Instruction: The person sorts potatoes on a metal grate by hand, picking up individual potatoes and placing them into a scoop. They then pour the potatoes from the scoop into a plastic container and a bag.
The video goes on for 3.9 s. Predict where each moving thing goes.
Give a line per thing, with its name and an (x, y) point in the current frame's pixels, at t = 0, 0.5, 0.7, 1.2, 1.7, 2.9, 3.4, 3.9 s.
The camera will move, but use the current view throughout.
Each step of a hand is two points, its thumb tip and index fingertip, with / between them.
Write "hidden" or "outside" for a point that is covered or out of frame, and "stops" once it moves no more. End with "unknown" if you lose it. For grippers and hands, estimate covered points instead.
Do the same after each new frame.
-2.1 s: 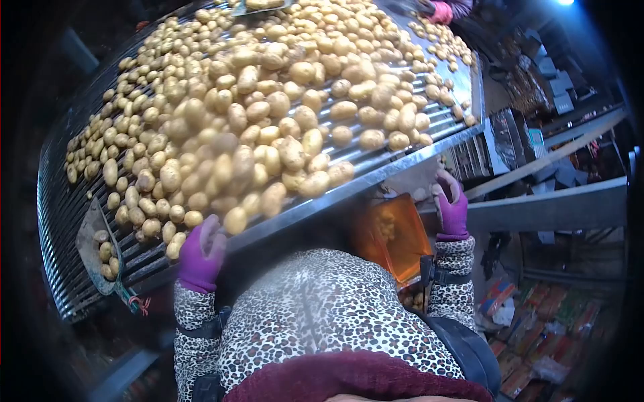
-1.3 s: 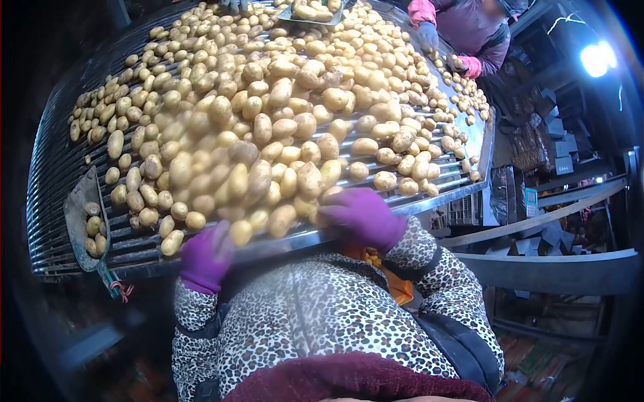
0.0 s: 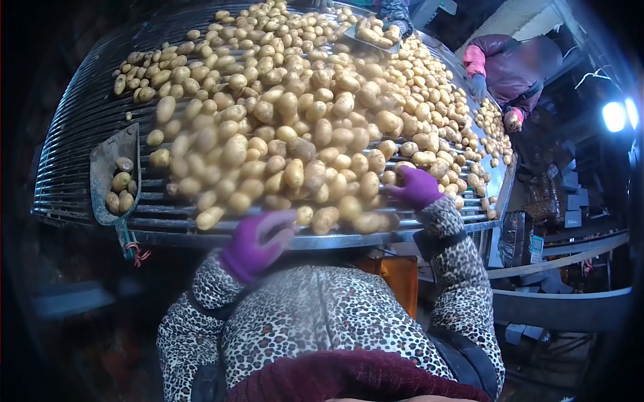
greenish-yellow oval potato: (270, 209) (254, 191) (174, 191) (134, 184) (108, 178) stops
left hand: (289, 237)/(294, 213) (229, 179)/(259, 167) (159, 199)/(162, 170) (131, 168)/(120, 145) (223, 166)/(223, 141) (175, 166)/(177, 134) (202, 144)/(205, 129) (300, 182)/(315, 157)
right hand: (388, 193)/(396, 181) (365, 192)/(370, 156) (398, 169)/(382, 147) (433, 144)/(403, 125) (421, 134)/(390, 121) (475, 157)/(446, 121) (486, 160)/(461, 120) (483, 163)/(453, 124)

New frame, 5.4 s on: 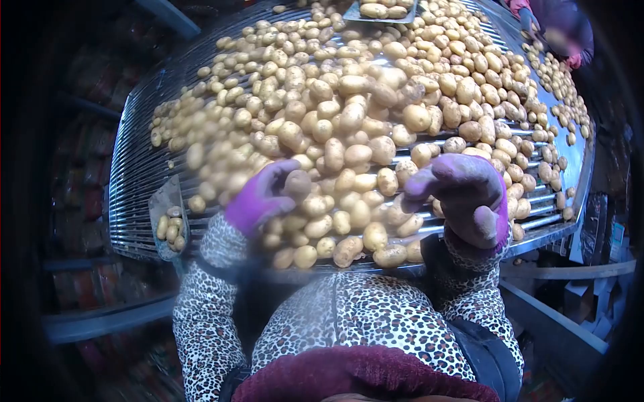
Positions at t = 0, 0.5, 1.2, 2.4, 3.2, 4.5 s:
dark brown potato: (297, 185) (209, 227) hidden hidden hidden hidden
tan oblong potato: hidden hidden hidden (260, 217) (148, 224) hidden
left hand: (296, 204)/(296, 164) (188, 225)/(202, 199) (278, 233)/(281, 200) (239, 203)/(263, 184) (154, 220)/(142, 213) (233, 247)/(218, 230)
right hand: (491, 220)/(430, 161) (483, 215)/(435, 152) (478, 223)/(424, 159) (479, 233)/(430, 167) (430, 244)/(428, 209) (388, 236)/(386, 226)

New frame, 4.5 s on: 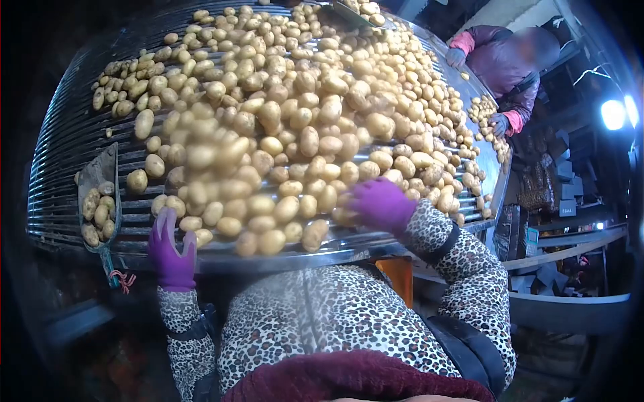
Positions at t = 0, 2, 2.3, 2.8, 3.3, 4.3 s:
yellow oval potato: hidden (383, 148) (326, 170) (188, 193) (98, 196) (111, 194)
left hand: (188, 233)/(172, 209) (215, 219)/(211, 191) (326, 195)/(305, 150) (194, 212)/(168, 179) (104, 205)/(87, 187) (113, 262)/(92, 254)
right hand: (357, 219)/(354, 210) (396, 148)/(375, 139) (348, 169)/(323, 155) (355, 173)/(325, 174) (358, 179)/(331, 176) (354, 71)/(353, 65)

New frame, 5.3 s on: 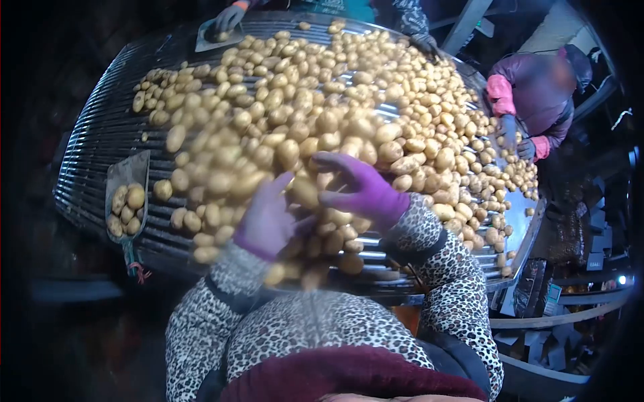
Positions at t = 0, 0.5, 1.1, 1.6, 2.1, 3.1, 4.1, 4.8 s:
smooth pale round potato: (305, 192) (270, 224) (276, 231) (281, 232) (297, 236) (340, 247) (264, 308) (309, 289)
large elongated potato: hidden hidden (387, 191) (372, 219) (317, 235) (298, 185) (236, 284) (115, 178)
left hand: (264, 176)/(293, 173) (245, 201)/(274, 194) (263, 213)/(282, 202) (267, 203)/(292, 201) (322, 238)/(333, 201) (294, 205)/(278, 160) (245, 304)/(231, 263) (115, 177)/(111, 163)
right hand: (324, 203)/(318, 161) (381, 139)/(385, 130) (388, 204)/(386, 177) (393, 210)/(358, 206) (309, 249)/(315, 201) (327, 265)/(336, 216) (255, 298)/(247, 255) (358, 281)/(309, 258)

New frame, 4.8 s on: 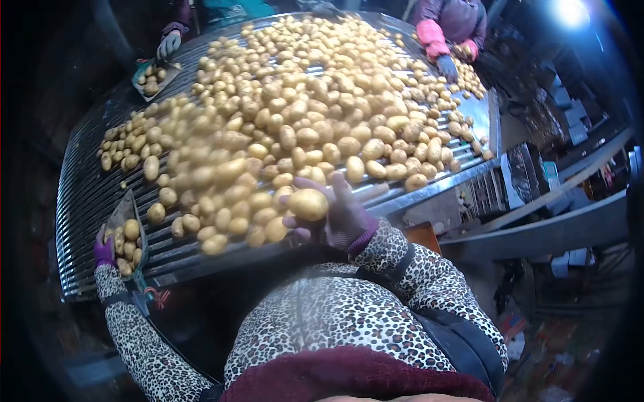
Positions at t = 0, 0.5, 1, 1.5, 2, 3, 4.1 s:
green metal scoop: (127, 234) (127, 234) (127, 234) (127, 234) (126, 242) (163, 200) (432, 311)
smooth pale round potato: (308, 204) (446, 249) hidden hidden hidden hidden hidden
left hand: (108, 235)/(101, 225) (120, 283)/(115, 280) (148, 286)/(153, 283) (137, 275)/(147, 264) (143, 244)/(149, 232) (180, 250)/(196, 251) (384, 334)/(385, 328)
right hand: (342, 170)/(295, 180) (450, 236)/(448, 235) (468, 181)/(470, 170) (417, 160)/(416, 145) (406, 161)/(404, 146) (390, 160)/(388, 146) outside/(467, 399)

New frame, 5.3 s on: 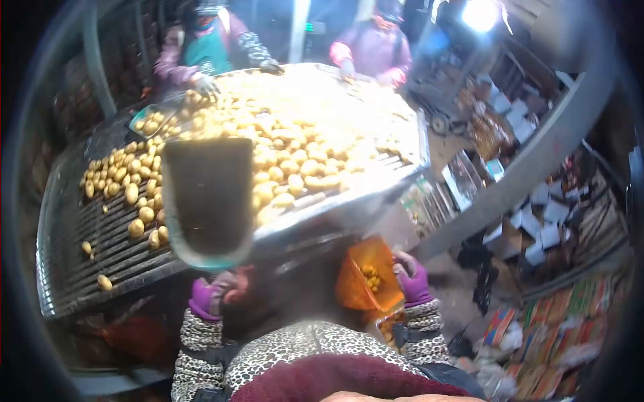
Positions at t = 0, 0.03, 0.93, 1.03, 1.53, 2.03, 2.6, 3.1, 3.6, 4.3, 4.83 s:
green metal scoop: (208, 203) (190, 198) (137, 215) (136, 216) (189, 160) (238, 154) (236, 161) (238, 160) (257, 156) (245, 162) (243, 165)
blemished oblong potato: hidden hidden hidden hidden hidden hidden hidden (279, 127) (295, 122) (242, 190) (245, 193)
left hand: (231, 277)/(235, 280) (220, 273)/(224, 275) (164, 253)/(175, 262) (165, 258)/(176, 267) (203, 212)/(210, 227) (241, 204)/(237, 216) (237, 210)/(238, 225) (244, 218)/(244, 218) (251, 211)/(252, 219) (241, 215)/(241, 223) (244, 224)/(244, 227)
right hand: (393, 265)/(395, 252) (386, 259)/(388, 246) (338, 158)/(333, 145) (339, 158)/(334, 145) (339, 151)/(337, 137) (319, 149)/(314, 140) (321, 161)/(310, 151) (287, 138)/(279, 130) (299, 126)/(293, 114) (315, 158)/(311, 156) (317, 152)/(313, 148)

